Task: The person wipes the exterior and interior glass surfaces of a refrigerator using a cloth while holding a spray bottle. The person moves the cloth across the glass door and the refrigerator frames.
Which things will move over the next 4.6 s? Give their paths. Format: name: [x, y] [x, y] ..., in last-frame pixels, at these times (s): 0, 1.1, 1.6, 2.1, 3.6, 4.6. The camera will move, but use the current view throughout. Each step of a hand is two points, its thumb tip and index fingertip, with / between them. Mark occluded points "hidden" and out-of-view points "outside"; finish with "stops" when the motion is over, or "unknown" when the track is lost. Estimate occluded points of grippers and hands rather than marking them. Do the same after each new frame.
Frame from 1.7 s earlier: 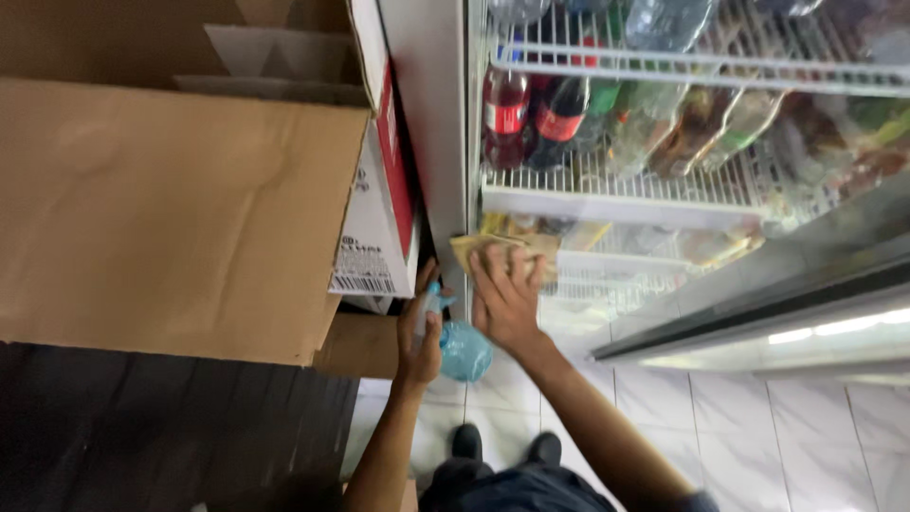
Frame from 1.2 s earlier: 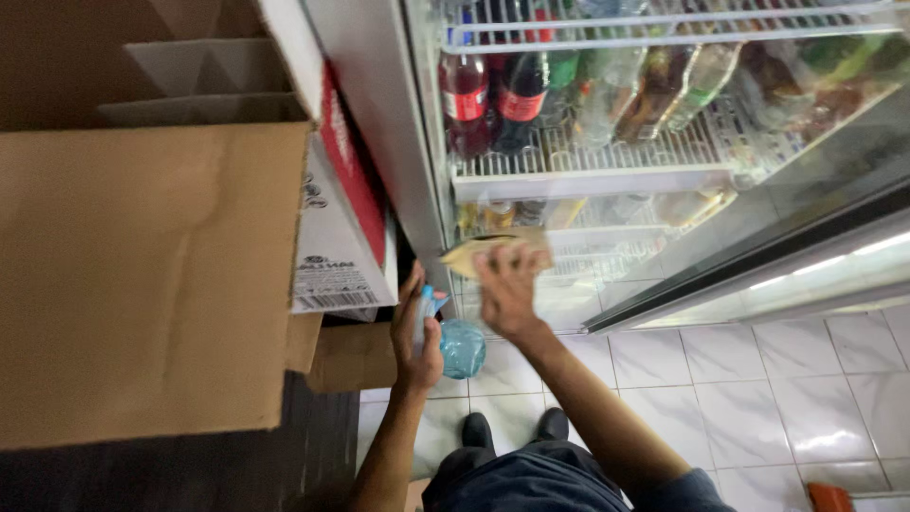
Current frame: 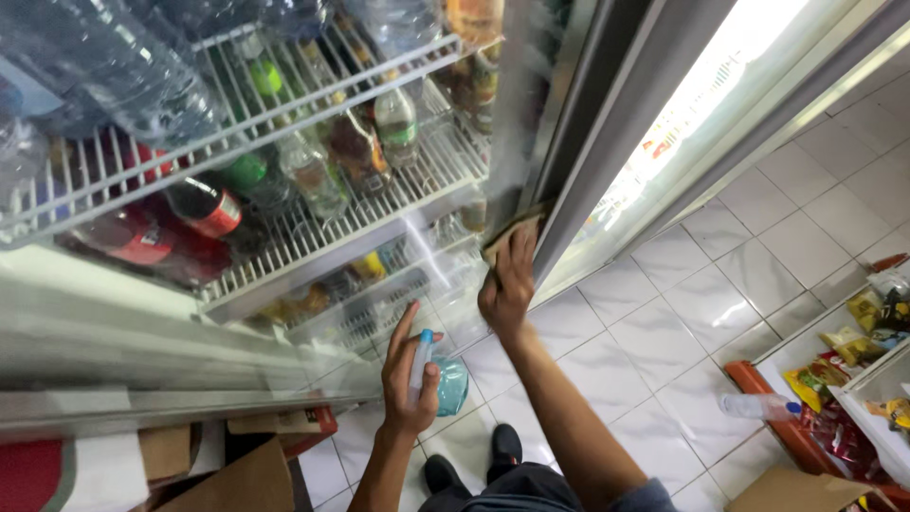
tan cleaning cloth: [512, 236] [511, 267] [505, 279] [516, 237] [38, 381] [498, 202]
blue spray bottle: [441, 380] [493, 328] [495, 335] [500, 357] outside [410, 426]
left hand: [430, 361]/[437, 336] [499, 326]/[494, 306] [502, 332]/[498, 311] [514, 339]/[506, 305] outside/[153, 459] [428, 400]/[419, 353]
right hand: [499, 263]/[499, 234] [496, 288]/[494, 273] [492, 303]/[498, 281] [500, 263]/[513, 233] [101, 406]/outside [478, 243]/[471, 213]

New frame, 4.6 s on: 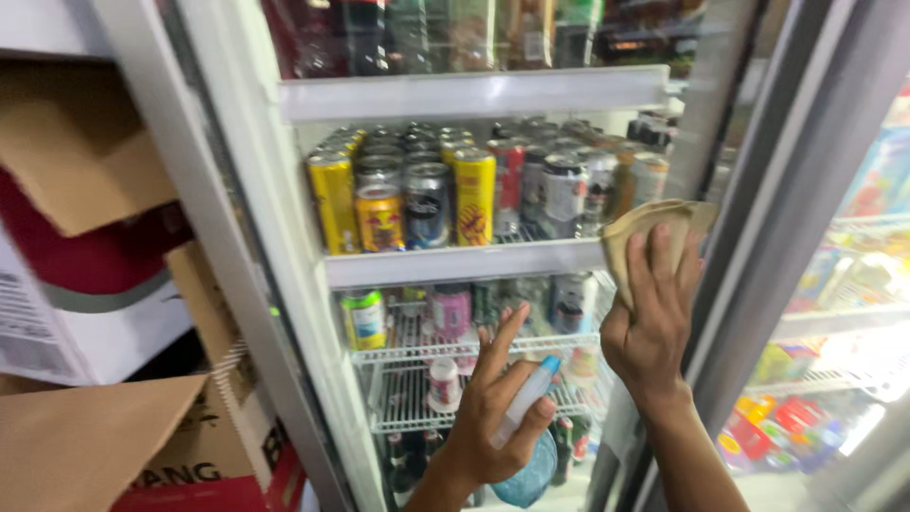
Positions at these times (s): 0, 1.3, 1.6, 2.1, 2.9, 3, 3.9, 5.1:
tan cleaning cloth: [654, 242] [342, 274] [306, 295] [385, 301] [460, 329] [497, 325] [710, 337] [361, 436]
blue spray bottle: [523, 444] [340, 473] [333, 473] [329, 475] [438, 489] [471, 492] [604, 489] outside
left hand: [555, 401]/[551, 374] [306, 435]/[334, 416] [299, 430]/[319, 425] [300, 422]/[327, 403] [429, 458]/[439, 424] [472, 457]/[476, 426] [621, 448]/[606, 438] outside/[347, 505]
right hand: [630, 290]/[630, 241] [334, 329]/[305, 281] [314, 345]/[275, 304] [384, 347]/[365, 301] [447, 379]/[432, 333] [485, 377]/[474, 331] [688, 379]/[709, 336] [377, 473]/[343, 449]

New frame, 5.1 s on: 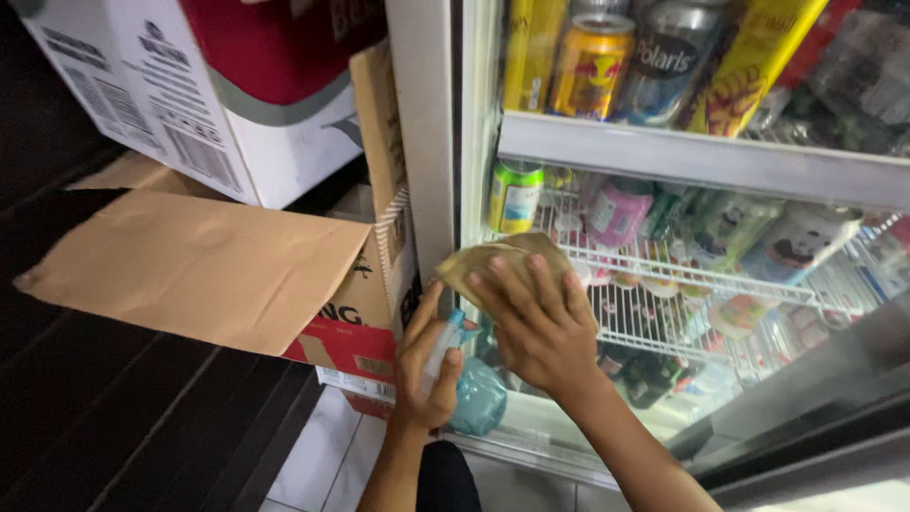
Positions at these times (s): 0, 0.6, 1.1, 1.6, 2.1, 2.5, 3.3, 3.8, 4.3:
tan cleaning cloth: [500, 265] [497, 265] [662, 326] [877, 401] [862, 455] [876, 384] [838, 342] [590, 280] [432, 265]
blue spray bottle: [466, 384] [483, 381] [592, 426] [740, 467] [784, 467] [774, 468] [673, 432] [489, 396] [408, 399]
left hand: [456, 344]/[467, 326] [471, 364]/[483, 333] [611, 411]/[608, 381] [771, 447]/[759, 417] [839, 426]/[816, 419] [794, 450]/[771, 411] [681, 400]/[682, 376] [452, 379]/[482, 338] [362, 371]/[408, 338]
right hand: [505, 307]/[480, 271] [494, 312]/[474, 272] [641, 361]/[643, 330] [835, 428]/[871, 392] [825, 474]/[864, 454] [789, 395]/[848, 374] [745, 348]/[823, 323] [528, 305]/[549, 264] [426, 311]/[404, 270]

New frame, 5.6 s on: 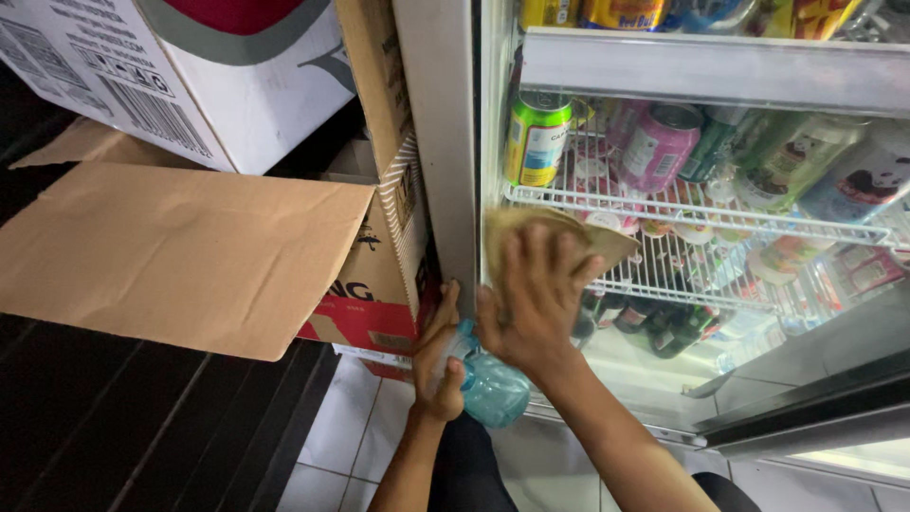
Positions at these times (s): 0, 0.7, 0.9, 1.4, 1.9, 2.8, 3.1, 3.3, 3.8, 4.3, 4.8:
tan cleaning cloth: [552, 245] [541, 266] [614, 279] [903, 320] [883, 385] [796, 324] [676, 302] [583, 295] [493, 325] [483, 302] [497, 314]
blue spray bottle: [483, 381] [521, 371] [569, 380] [732, 423] [771, 445] [702, 424] [595, 416] [522, 418] [441, 412] [440, 411] [451, 408]
left hand: [454, 360]/[459, 297] [515, 369]/[514, 327] [574, 377]/[568, 338] [769, 427]/[751, 388] [806, 432]/[787, 406] [719, 412]/[709, 388] [602, 401]/[606, 366] [513, 406]/[532, 371] [430, 397]/[453, 367] [420, 400]/[441, 375] [422, 398]/[451, 372]
right hand: [485, 290]/[512, 245] [524, 299]/[517, 265] [587, 311]/[593, 278] [840, 339]/[901, 310] [859, 411]/[884, 379] [735, 343]/[776, 315] [627, 329]/[647, 298] [550, 324]/[555, 293] [497, 352]/[485, 330] [442, 327]/[440, 293] [474, 338]/[467, 309]

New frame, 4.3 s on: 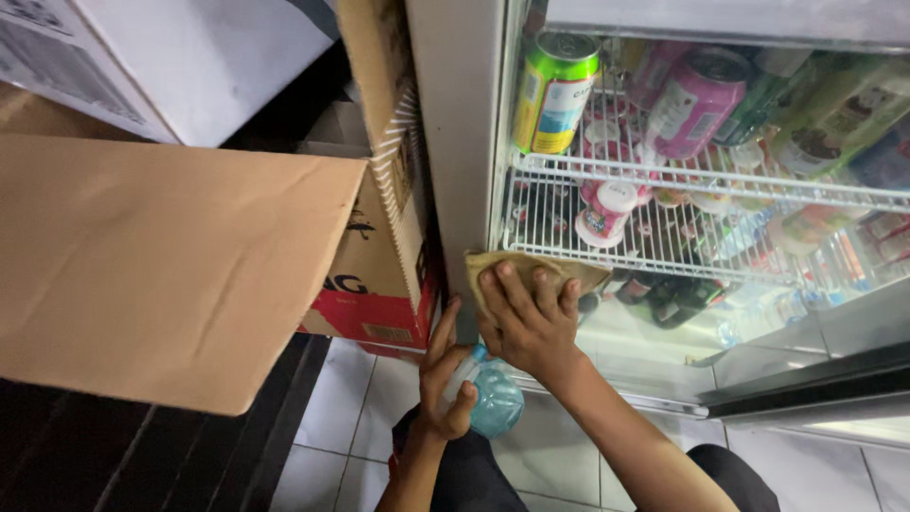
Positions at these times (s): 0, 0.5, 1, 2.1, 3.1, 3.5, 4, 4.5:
tan cleaning cloth: [529, 279] [540, 291] [629, 316] outside [883, 398] [818, 385] [752, 369] [519, 347]
blue spray bottle: [486, 393] [498, 390] [612, 396] [805, 469] [797, 452] [758, 441] [669, 434] [495, 427]
left hand: [468, 382]/[482, 355] [472, 380]/[494, 352] [610, 399]/[607, 362] [828, 458]/[794, 424] [818, 428]/[797, 412] [775, 425]/[753, 392] [670, 424]/[658, 391] [483, 420]/[484, 374]
right hand: [483, 305]/[484, 268] [514, 315]/[509, 285] [637, 338]/[625, 317] [869, 386]/outside [812, 409]/[859, 393] [775, 392]/[794, 379] [688, 378]/[732, 365] [523, 364]/[500, 345]

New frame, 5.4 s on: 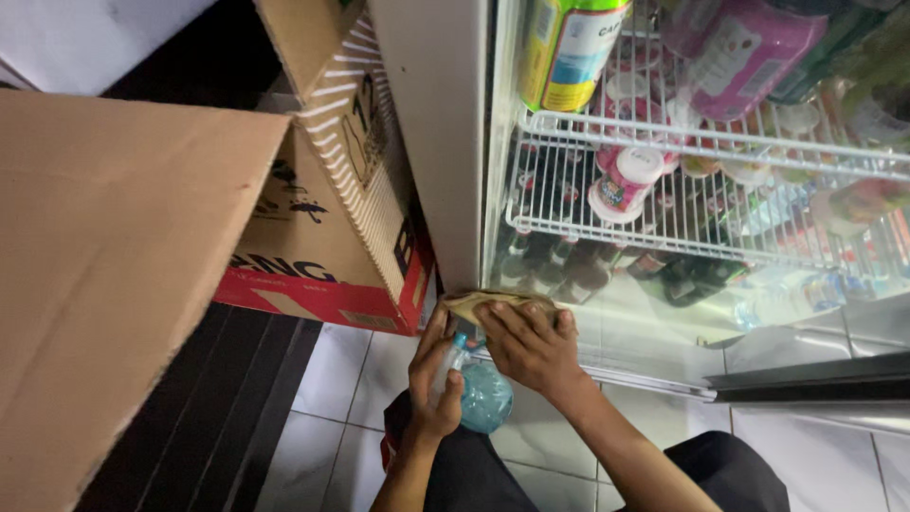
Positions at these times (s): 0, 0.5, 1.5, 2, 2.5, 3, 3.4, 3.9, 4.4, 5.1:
tan cleaning cloth: [500, 309] [542, 310] [866, 384] [787, 358] [571, 318] [558, 335] [686, 360] [767, 412] outside outside
blue spray bottle: [475, 390] [535, 381] [758, 420] [707, 403] [552, 394] [541, 414] [657, 445] [734, 477] outside hidden
left hand: [456, 372]/[468, 335] [515, 374]/[519, 333] [787, 417]/[761, 384] [728, 400]/[708, 368] [546, 387]/[539, 351] [541, 387]/[533, 365] [672, 430]/[662, 401] [760, 465]/[739, 439] outside unknown
right hand: [488, 327]/[478, 304] [519, 334]/[511, 310] [824, 395]/[871, 388] [732, 356]/[784, 353] [551, 330]/[549, 313] [553, 353]/[525, 335] [687, 375]/[669, 354] [732, 435]/[764, 407] outside outside

